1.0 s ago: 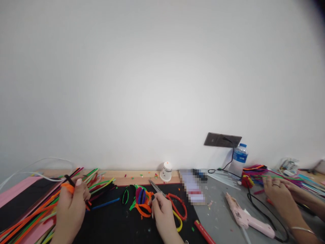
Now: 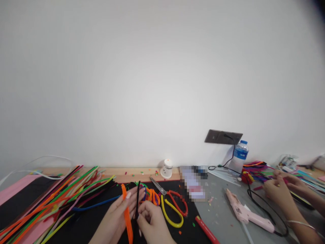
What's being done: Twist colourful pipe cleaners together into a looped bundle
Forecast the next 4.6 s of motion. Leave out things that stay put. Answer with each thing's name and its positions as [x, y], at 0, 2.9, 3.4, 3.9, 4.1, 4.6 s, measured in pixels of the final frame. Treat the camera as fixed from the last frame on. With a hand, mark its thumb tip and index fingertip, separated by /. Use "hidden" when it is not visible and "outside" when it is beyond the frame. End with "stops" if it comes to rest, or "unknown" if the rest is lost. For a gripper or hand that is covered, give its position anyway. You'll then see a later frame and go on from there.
orange pipe cleaner bunch: [127, 213] [140, 228] [142, 229] [140, 223] [129, 215] [132, 212]
right hand: [140, 217]/[139, 219] [147, 222]/[148, 226] [141, 222]/[146, 222] [145, 206]/[148, 211] [143, 218]/[141, 203] [137, 225]/[131, 229]

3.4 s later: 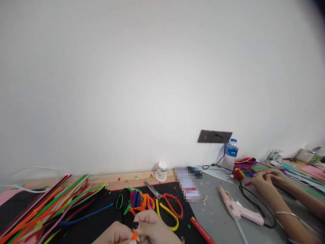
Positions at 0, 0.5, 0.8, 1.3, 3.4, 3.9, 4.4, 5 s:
orange pipe cleaner bunch: [135, 237] [133, 230] [122, 224] [124, 220] [137, 220] stops
right hand: [133, 229]/[139, 229] [138, 212]/[141, 218] [136, 225]/[133, 210] [130, 233]/[123, 238] [141, 204]/[144, 203] [141, 203]/[143, 202] [140, 205]/[142, 204] [139, 205]/[141, 205]

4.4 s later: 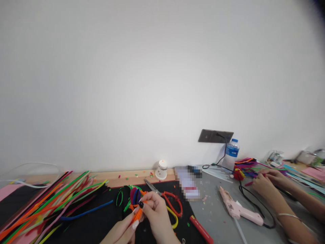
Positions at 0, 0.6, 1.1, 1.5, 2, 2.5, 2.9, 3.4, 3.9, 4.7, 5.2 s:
orange pipe cleaner bunch: [138, 214] [137, 215] [136, 213] [128, 211] [129, 212] [129, 210] [132, 206] [136, 212] [133, 213] [134, 210] [130, 209]
left hand: [139, 217]/[145, 212] [139, 221]/[142, 227] [137, 218]/[135, 231] [133, 210]/[130, 208] [130, 210]/[128, 220] [126, 207]/[127, 196] [126, 204]/[126, 203] [133, 212]/[130, 218] [126, 216]/[129, 218] [128, 214]/[131, 217] [128, 210]/[130, 201]
right hand: [140, 202]/[143, 202] [140, 203]/[142, 203] [140, 206]/[144, 207] [138, 209]/[141, 211] [137, 208]/[135, 213] [134, 210]/[134, 219] [135, 208]/[134, 203] [142, 204]/[138, 204] [138, 207]/[135, 210] [141, 201]/[142, 203] [138, 208]/[138, 216]

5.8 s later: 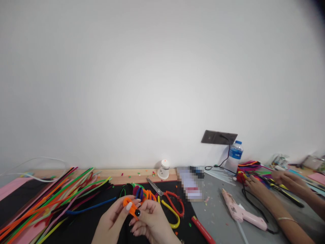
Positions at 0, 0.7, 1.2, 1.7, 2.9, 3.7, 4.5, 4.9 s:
orange pipe cleaner bunch: [130, 206] [129, 206] [130, 206] [116, 200] [113, 202] [116, 201] [130, 205] [131, 204]
left hand: [130, 204]/[133, 199] [127, 205]/[128, 195] [132, 204]/[133, 193] [120, 193]/[121, 195] [126, 195]/[120, 206] [125, 195]/[125, 191] [131, 203]/[136, 205] [133, 204]/[136, 214]
right hand: [138, 209]/[141, 212] [135, 212]/[137, 211] [136, 214]/[136, 216] [129, 227]/[130, 218] [130, 225]/[129, 217] [138, 206]/[135, 208] [139, 209]/[137, 209] [140, 209]/[142, 205]

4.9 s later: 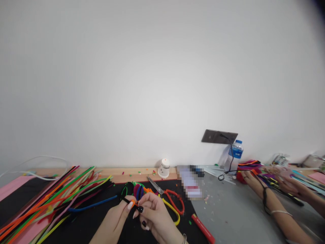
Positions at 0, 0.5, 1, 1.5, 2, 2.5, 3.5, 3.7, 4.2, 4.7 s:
orange pipe cleaner bunch: [132, 203] [128, 208] hidden hidden hidden [134, 219] [136, 207] stops
black pipe cleaner: [132, 205] [132, 211] [133, 204] [133, 209] [135, 221] [136, 218] [142, 202] stops
left hand: [134, 202]/[137, 212] [134, 205]/[132, 219] [129, 202]/[129, 214] [134, 215]/[137, 225] [133, 226]/[134, 242] [137, 222]/[143, 222] [133, 210]/[136, 217] [134, 211]/[136, 219] [134, 211]/[139, 217] [136, 210]/[139, 219]
right hand: [140, 208]/[142, 204] [136, 214]/[138, 210] [138, 214]/[139, 204] [142, 203]/[145, 205] [134, 213]/[137, 212] [144, 198]/[150, 204] [150, 192]/[150, 200] [151, 192]/[151, 201] [152, 191]/[154, 199] [153, 191]/[153, 198]

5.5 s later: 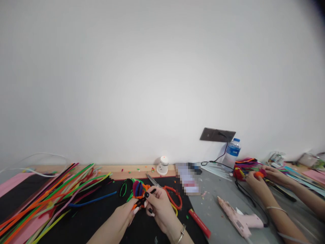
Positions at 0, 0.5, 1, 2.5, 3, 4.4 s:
orange pipe cleaner bunch: [135, 206] [136, 205] [137, 204] [129, 222] [130, 215] [133, 223]
black pipe cleaner: [142, 201] [142, 200] [141, 199] [136, 215] [138, 204] [136, 211]
left hand: [141, 205]/[147, 205] [140, 204]/[140, 216] [138, 200]/[134, 216] [136, 214]/[134, 228] [136, 205]/[135, 219] [140, 213]/[135, 230]
right hand: [147, 192]/[148, 194] [147, 192]/[148, 194] [141, 199]/[142, 199] [137, 214]/[142, 217] [142, 207]/[141, 205] [135, 211]/[140, 214]

